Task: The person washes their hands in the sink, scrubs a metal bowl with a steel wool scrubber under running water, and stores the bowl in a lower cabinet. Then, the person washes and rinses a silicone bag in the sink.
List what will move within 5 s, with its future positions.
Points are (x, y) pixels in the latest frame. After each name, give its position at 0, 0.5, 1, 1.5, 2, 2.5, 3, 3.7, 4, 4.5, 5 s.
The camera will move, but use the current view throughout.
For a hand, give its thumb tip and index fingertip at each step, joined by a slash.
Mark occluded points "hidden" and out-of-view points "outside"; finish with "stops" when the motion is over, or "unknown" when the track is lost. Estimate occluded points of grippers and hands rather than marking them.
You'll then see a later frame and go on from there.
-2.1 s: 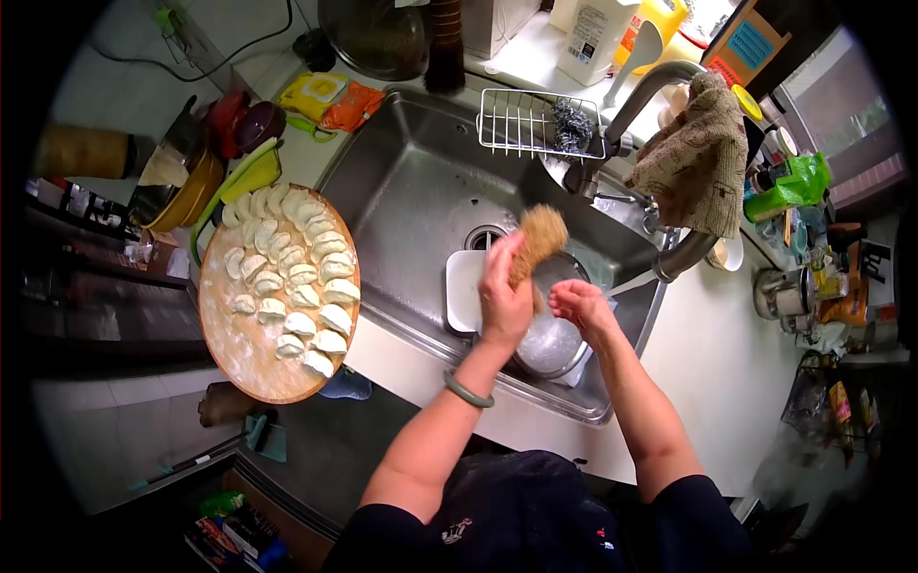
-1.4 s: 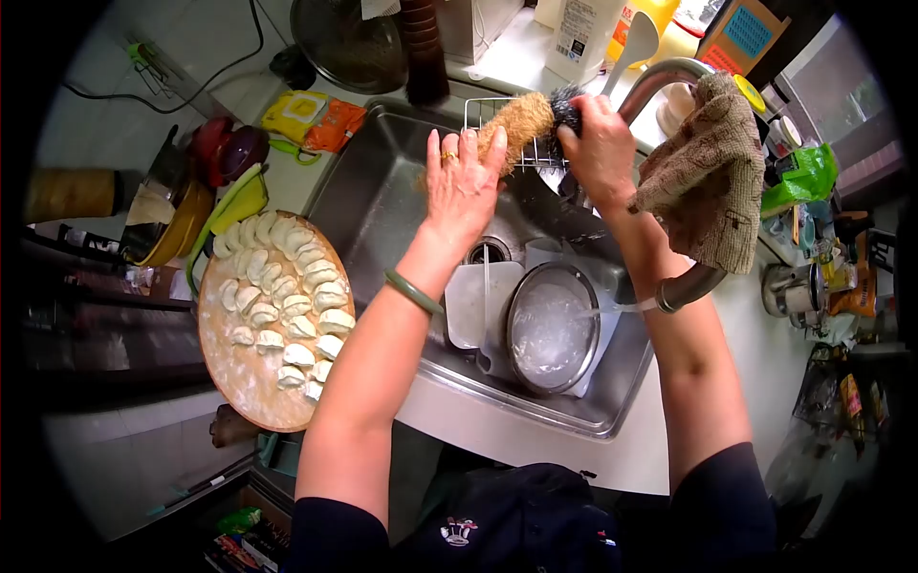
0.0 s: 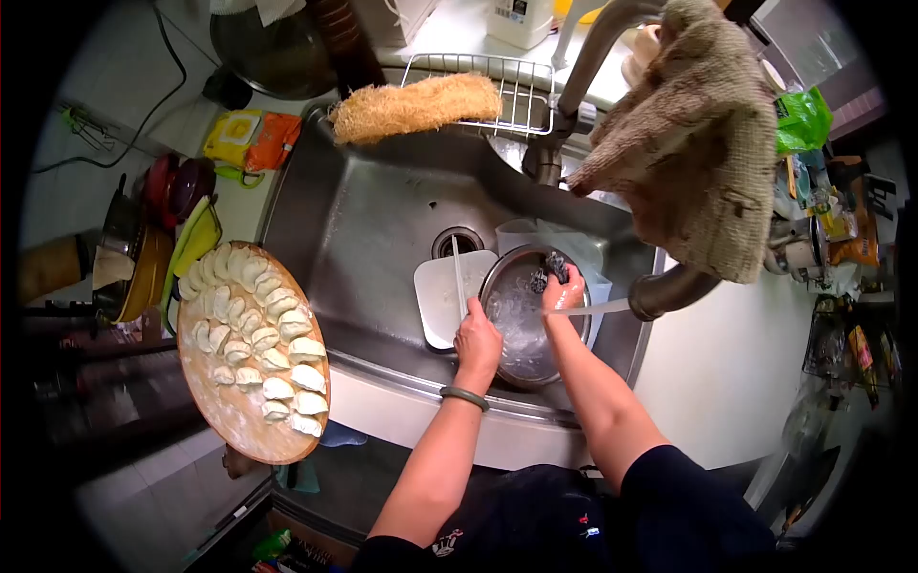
steel wool scrubber: (552, 269) (559, 259) (539, 258) (524, 254) (543, 261) (494, 284) (533, 300) (507, 277) (495, 369) (526, 299) hidden
left hand: (486, 318)/(475, 301) (486, 320)/(475, 304) (484, 323)/(472, 309) (482, 323)/(470, 312) (483, 322)/(470, 310) (479, 314)/(467, 307) (479, 306)/(468, 306) (475, 305)/(466, 304) (470, 294)/(466, 302) (477, 312)/(466, 307) (481, 308)/(467, 301)
right hand: (549, 268)/(559, 259) (556, 259)/(566, 250) (537, 257)/(546, 248) (533, 253)/(541, 243) (540, 259)/(548, 248) (494, 282)/(498, 273) (530, 297)/(539, 279) (503, 275)/(516, 263) (493, 371)/(486, 352) (523, 303)/(525, 287) (482, 323)/(481, 310)

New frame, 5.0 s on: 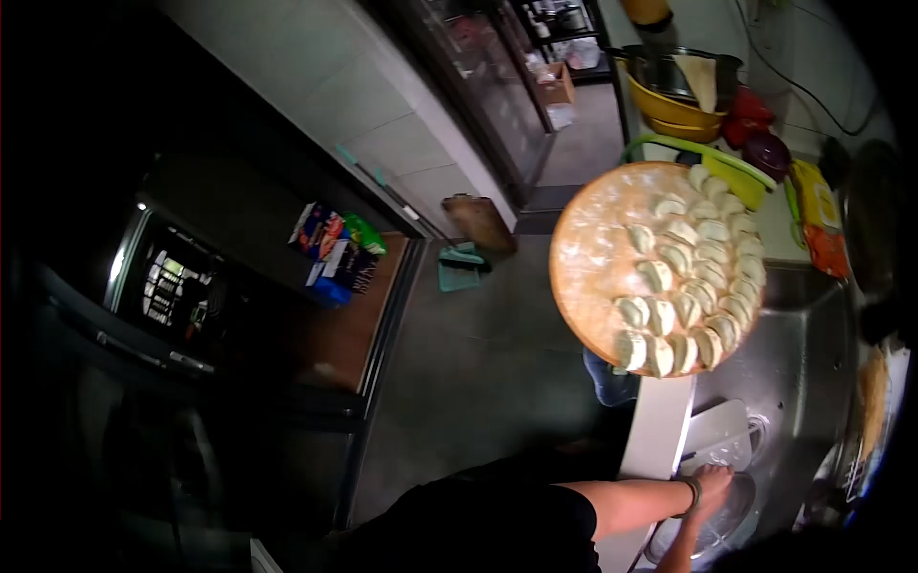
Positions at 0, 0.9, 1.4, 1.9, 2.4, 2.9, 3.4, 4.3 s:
left hand: (723, 483)/(726, 469) (718, 487)/(724, 475) (718, 489)/(721, 480) (716, 492)/(721, 479) (715, 491)/(720, 480) (716, 499)/(719, 487) stops
right hand: (698, 481)/(706, 476) (679, 526)/(686, 519) (678, 528)/(686, 520) (655, 543)/(662, 535) (663, 539)/(672, 531) unknown

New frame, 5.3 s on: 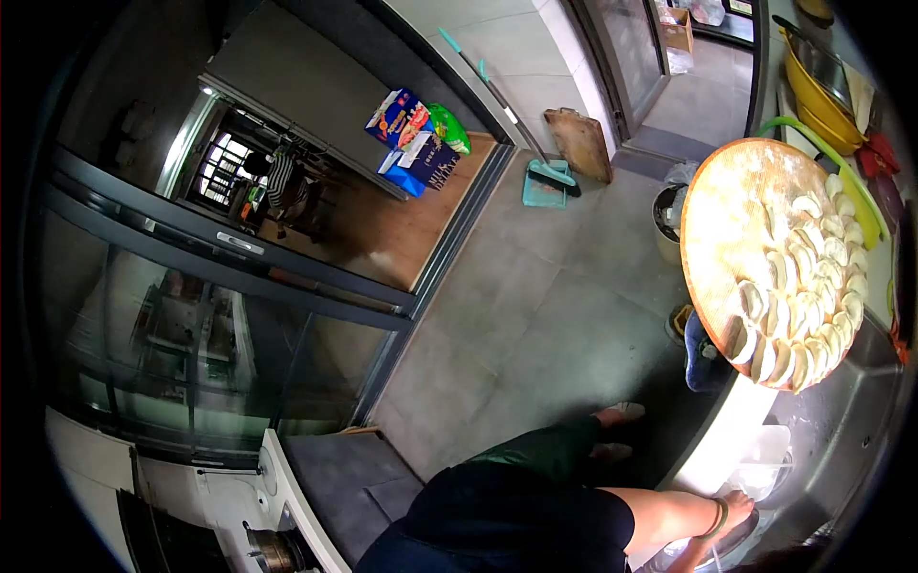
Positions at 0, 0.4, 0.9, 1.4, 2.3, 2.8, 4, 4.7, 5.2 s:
right hand: (687, 524)/(691, 520) (680, 537)/(684, 533) (669, 544)/(671, 540) (674, 572)/(678, 568) (725, 533)/(740, 533) (735, 539)/(746, 543) (714, 544)/(731, 548) (740, 524)/(757, 527) (683, 555)/(684, 559)

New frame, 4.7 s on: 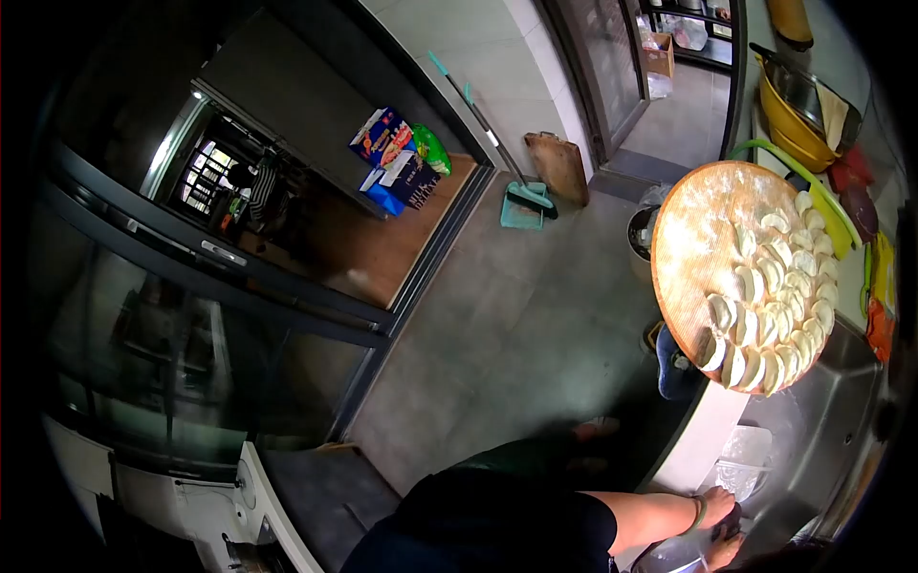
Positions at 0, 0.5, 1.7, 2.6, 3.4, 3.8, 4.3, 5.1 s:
steel wool scrubber: hidden hidden (739, 501) (722, 524) (712, 518) (707, 515) (711, 522) (719, 517)
round metal bowl: (688, 544) (701, 544) (707, 550) (707, 550) (698, 545) (698, 547) (705, 544) (706, 543)
left hand: (716, 507)/(718, 504) (729, 507)/(724, 505) (754, 505)/(722, 504) (752, 500)/(722, 497) (724, 502)/(723, 497) stops
right hand: (724, 526)/(741, 527) (668, 558)/(670, 561) (739, 501)/(742, 501) (723, 518)/(723, 518) (678, 514)/(692, 507) (703, 515)/(709, 518) (712, 526)/(713, 534) (722, 515)/(723, 521)

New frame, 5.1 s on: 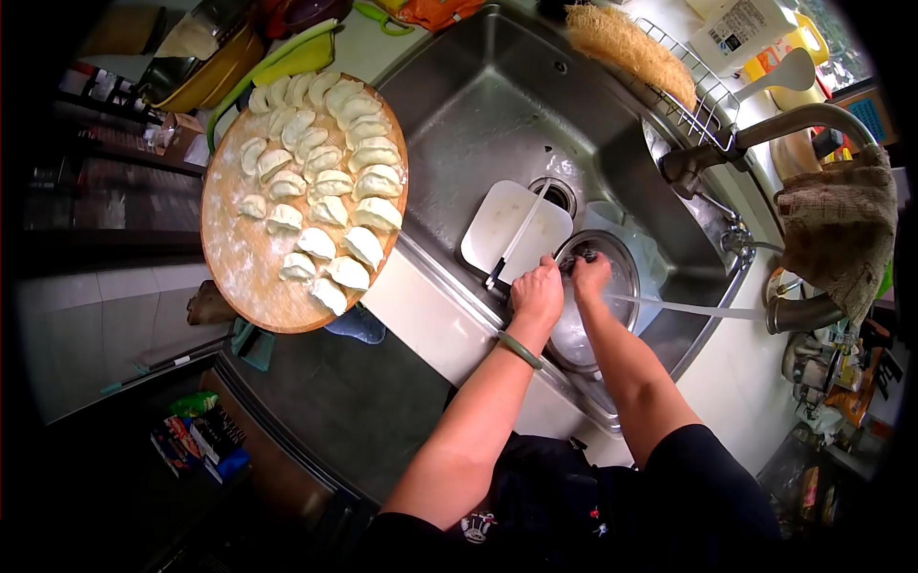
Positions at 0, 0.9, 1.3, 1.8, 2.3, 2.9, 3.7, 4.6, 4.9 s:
steel wool scrubber: (579, 259) (573, 261) (575, 258) (564, 264) (553, 269) hidden hidden hidden hidden
right hand: (577, 257)/(587, 254) (569, 256)/(579, 254) (573, 254)/(576, 246) (549, 307)/(547, 295) (545, 280)/(550, 269) (581, 265)/(580, 250) (591, 296)/(585, 277) (584, 312)/(577, 297) (572, 321)/(566, 307)

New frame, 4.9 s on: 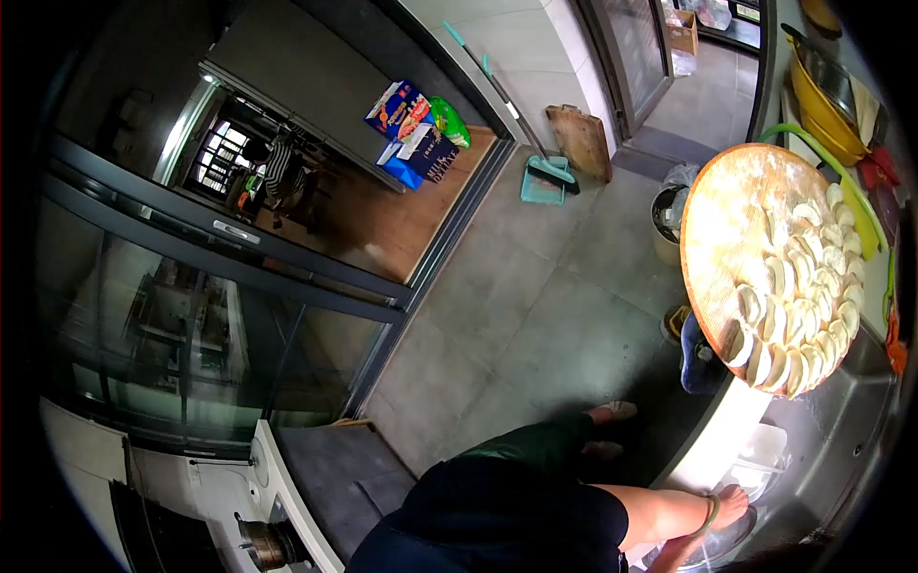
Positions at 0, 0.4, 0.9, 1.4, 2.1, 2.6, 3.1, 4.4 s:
round metal bowl: (709, 536) (705, 538) (708, 536) (723, 534) (729, 529) (724, 529) (709, 537) (689, 544)
left hand: (732, 511)/(731, 505) (731, 512)/(732, 506) (735, 507)/(732, 503) (727, 505)/(732, 501) (730, 510)/(743, 492) (741, 504)/(755, 485) (736, 513)/(750, 495) (728, 512)/(729, 509)
right hand: (681, 528)/(690, 519) (689, 537)/(699, 527) (680, 526)/(693, 515) (659, 557)/(676, 550) (647, 548)/(668, 534) (684, 526)/(689, 523) (741, 527)/(761, 521) (736, 510)/(751, 499)

